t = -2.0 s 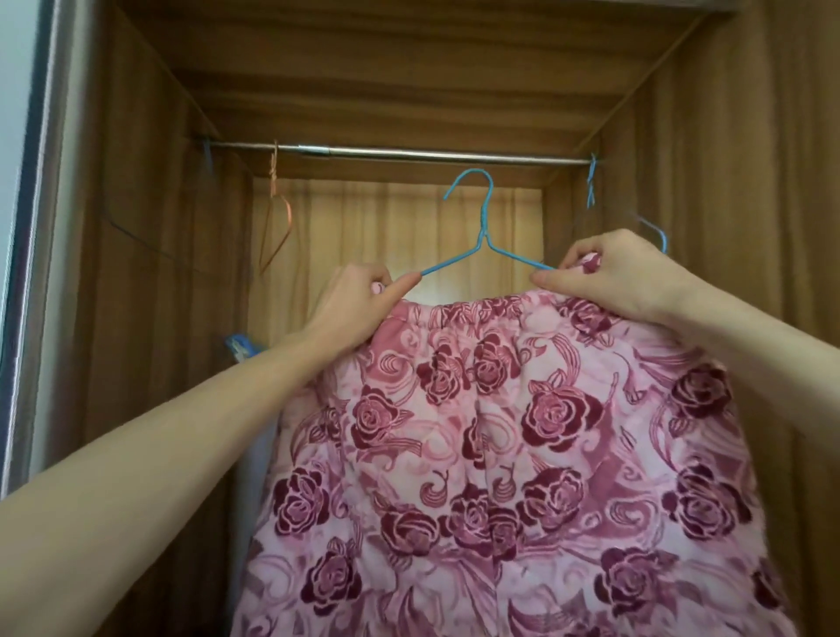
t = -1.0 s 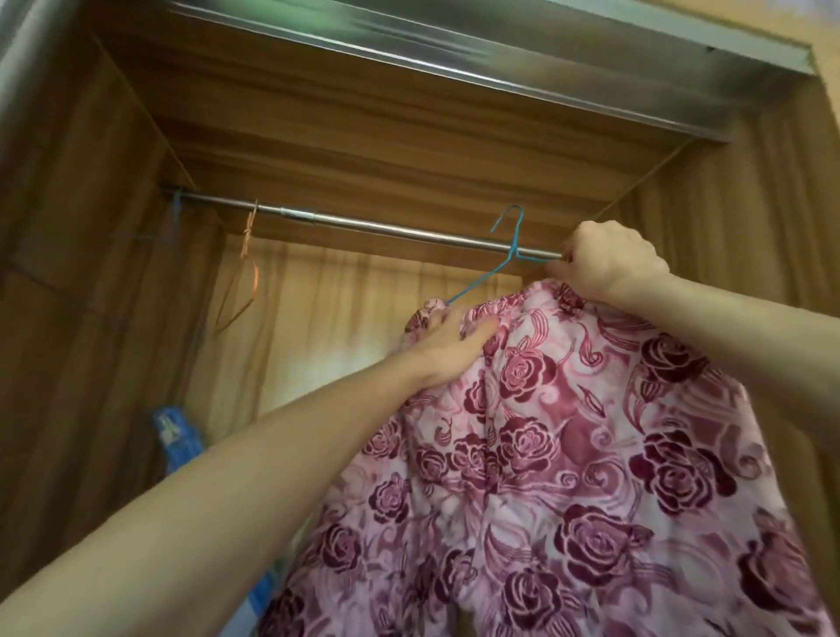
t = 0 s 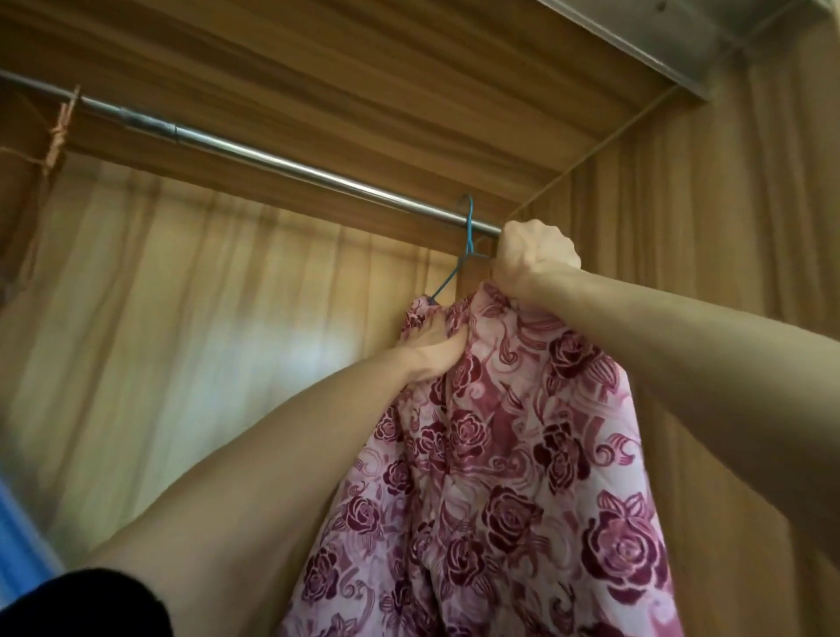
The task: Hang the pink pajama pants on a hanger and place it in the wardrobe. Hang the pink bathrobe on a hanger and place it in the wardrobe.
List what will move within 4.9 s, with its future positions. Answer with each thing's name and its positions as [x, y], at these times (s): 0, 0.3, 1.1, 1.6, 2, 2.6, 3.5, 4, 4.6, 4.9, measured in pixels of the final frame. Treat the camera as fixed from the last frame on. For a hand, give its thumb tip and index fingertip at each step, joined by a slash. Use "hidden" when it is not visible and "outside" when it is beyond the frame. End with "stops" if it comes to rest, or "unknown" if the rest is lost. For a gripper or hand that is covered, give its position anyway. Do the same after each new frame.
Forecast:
pink floral pajama pants: [486, 493] [483, 521] [454, 593] [454, 593] [454, 593] hidden hidden hidden hidden hidden
blue wire hanger: [469, 253] [472, 273] [466, 282] hidden hidden hidden hidden hidden hidden hidden
left hand: [473, 318]/[443, 310] [471, 334]/[437, 325] [565, 533]/[551, 455] outside unknown
right hand: [523, 266]/[516, 258] [512, 286]/[515, 281] [588, 520]/[610, 423] unknown

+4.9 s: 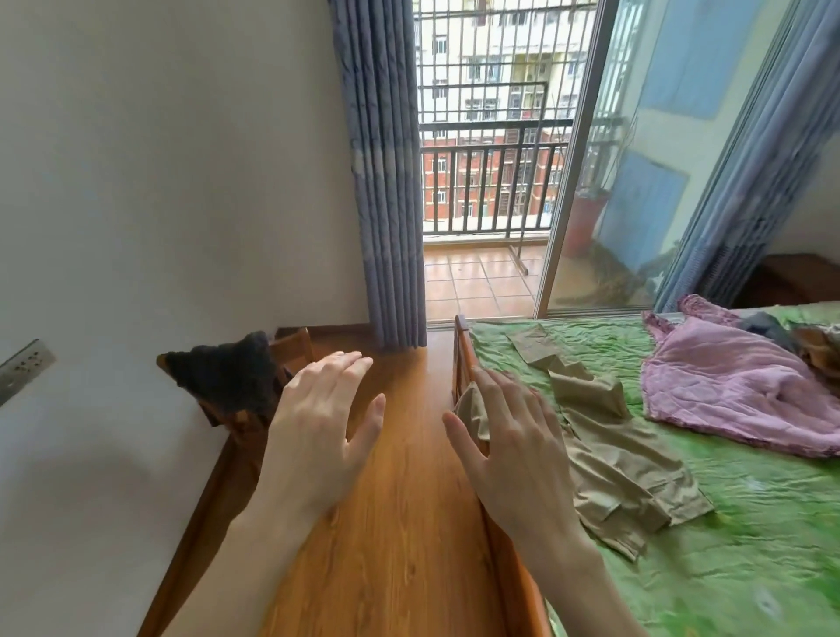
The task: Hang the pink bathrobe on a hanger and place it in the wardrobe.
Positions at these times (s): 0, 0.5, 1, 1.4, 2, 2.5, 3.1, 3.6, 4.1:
left hand: [382, 395]/[367, 362] [383, 292]/[372, 279] [378, 211]/[372, 205] [405, 193]/[402, 188] [449, 161]/[447, 157] [477, 156]/[479, 152] [508, 150]/[515, 147] [571, 153]/[579, 153] [630, 159]/[640, 159]
right hand: [449, 413]/[477, 371] [427, 290]/[445, 271] [407, 209]/[422, 196] [432, 195]/[446, 186] [469, 165]/[483, 161] [495, 160]/[510, 158] [527, 151]/[543, 150] [585, 160]/[602, 162] [638, 170]/[654, 175]

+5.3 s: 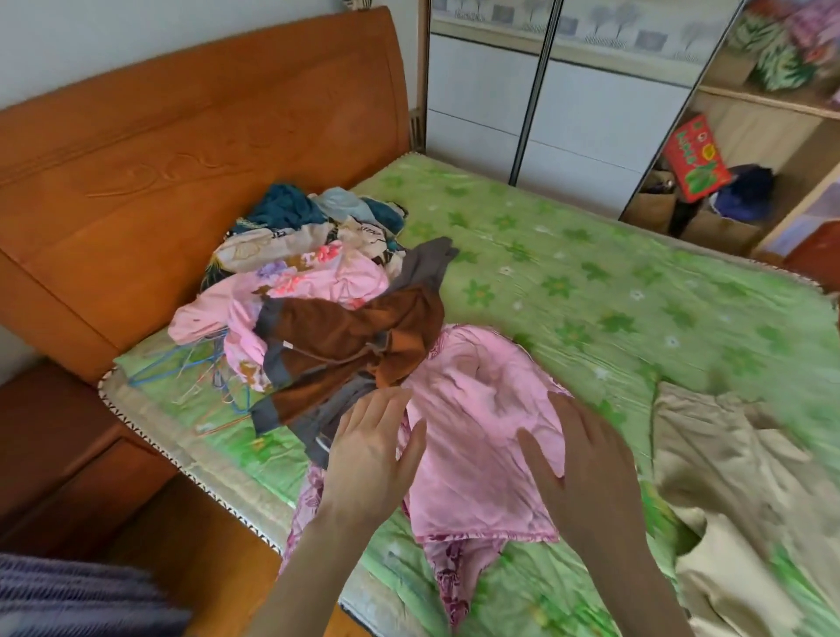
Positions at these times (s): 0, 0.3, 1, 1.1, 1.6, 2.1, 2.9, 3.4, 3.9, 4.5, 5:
pink fleece-lined floral bathrobe: [479, 433] [479, 433] [479, 433] [479, 433] [479, 427] [486, 425] [502, 426] [538, 424] [619, 444] [616, 460] [676, 453]
left hand: [417, 424]/[412, 395] [437, 348]/[432, 331] [452, 327]/[449, 318] [456, 329]/[453, 322] [456, 348]/[456, 331] [463, 350]/[463, 340] [490, 333]/[479, 335] [560, 301]/[572, 289] [560, 375]/[562, 327] [606, 270]/[608, 264] [712, 261]/[703, 233]
right hand: [527, 435]/[549, 403] [518, 350]/[535, 333] [478, 326]/[487, 315] [475, 327]/[484, 317] [466, 337]/[471, 324] [492, 348]/[491, 331] [604, 339]/[622, 340] [712, 330]/[685, 280] [816, 263]/[769, 208] outside outside

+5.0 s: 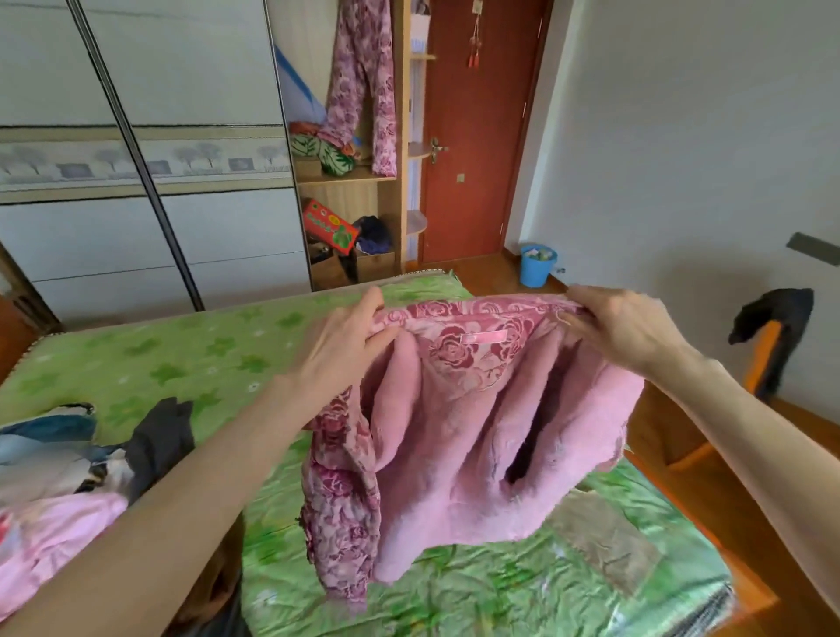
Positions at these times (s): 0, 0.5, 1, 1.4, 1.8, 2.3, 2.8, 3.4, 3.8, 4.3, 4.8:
pink fleece-lined floral bathrobe: [459, 433] [600, 462] [812, 487] outside outside outside outside outside outside [724, 180] [644, 159]
left hand: [393, 325]/[377, 313] [518, 301]/[510, 307] [774, 329]/[713, 327] outside/[835, 319] outside outside outside/[819, 211] [816, 171]/[795, 178] [760, 160]/[755, 169] [665, 141]/[656, 152] [601, 127]/[590, 136]
right hand: [554, 314]/[581, 318] [721, 307]/[736, 297] outside outside outside outside outside outside [800, 151]/[791, 153] [700, 131]/[692, 137] [630, 121]/[625, 127]

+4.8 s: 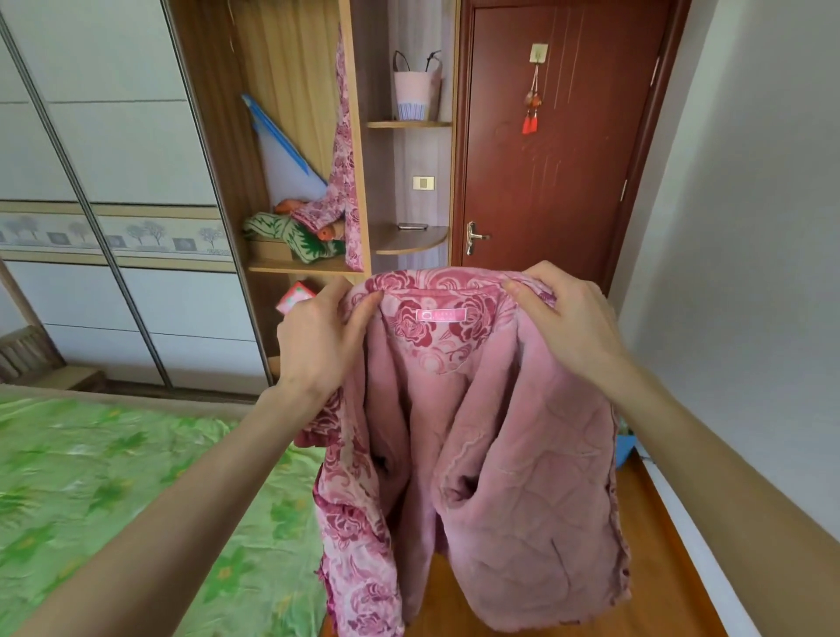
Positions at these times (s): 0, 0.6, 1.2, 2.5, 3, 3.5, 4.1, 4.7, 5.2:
pink fleece-lined floral bathrobe: [459, 447] [449, 310] [371, 255] [337, 216] [322, 206] [278, 190] [266, 174] [255, 156] [261, 143]
left hand: [378, 292]/[350, 313] [377, 230]/[363, 250] [324, 198]/[317, 213] [292, 188]/[293, 198] [274, 169]/[274, 181] [233, 153]/[229, 165] [223, 134]/[221, 145] [220, 116]/[216, 123] [234, 101]/[229, 112]
right hand: [512, 281]/[517, 291] [459, 211]/[463, 221] [384, 187]/[388, 196] [324, 179]/[325, 184] [306, 161]/[309, 165] [266, 147]/[268, 153] [261, 132]/[265, 142] [260, 109]/[267, 120] [269, 94]/[278, 104]

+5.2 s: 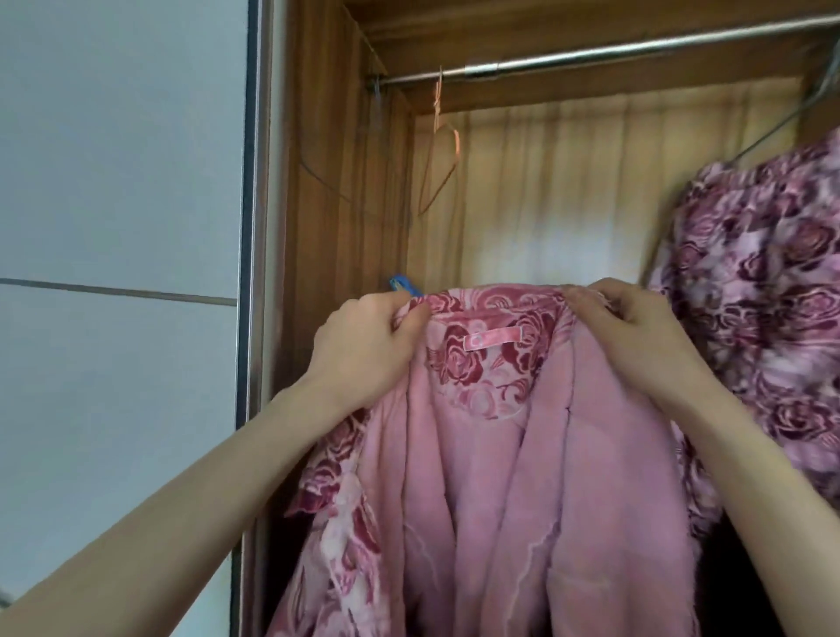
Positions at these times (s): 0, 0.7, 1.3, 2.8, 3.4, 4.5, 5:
pink fleece-lined floral bathrobe: [499, 473] [525, 383] [494, 391] [465, 479] [471, 513] [459, 528] [456, 526]
orange wire hanger: [440, 147] [440, 147] [431, 146] [619, 301] [548, 402] [539, 381] [533, 365]
left hand: [422, 300]/[393, 337] [476, 210]/[458, 250] [481, 218]/[456, 250] [439, 269]/[408, 298] [462, 278]/[419, 300] [470, 299]/[431, 335] [454, 279]/[428, 325]
right hand: [566, 287]/[584, 322] [598, 158]/[601, 195] [429, 136]/[436, 132] [623, 245]/[641, 285] [509, 345]/[545, 388] [598, 381]/[561, 375] [540, 566]/[478, 484]

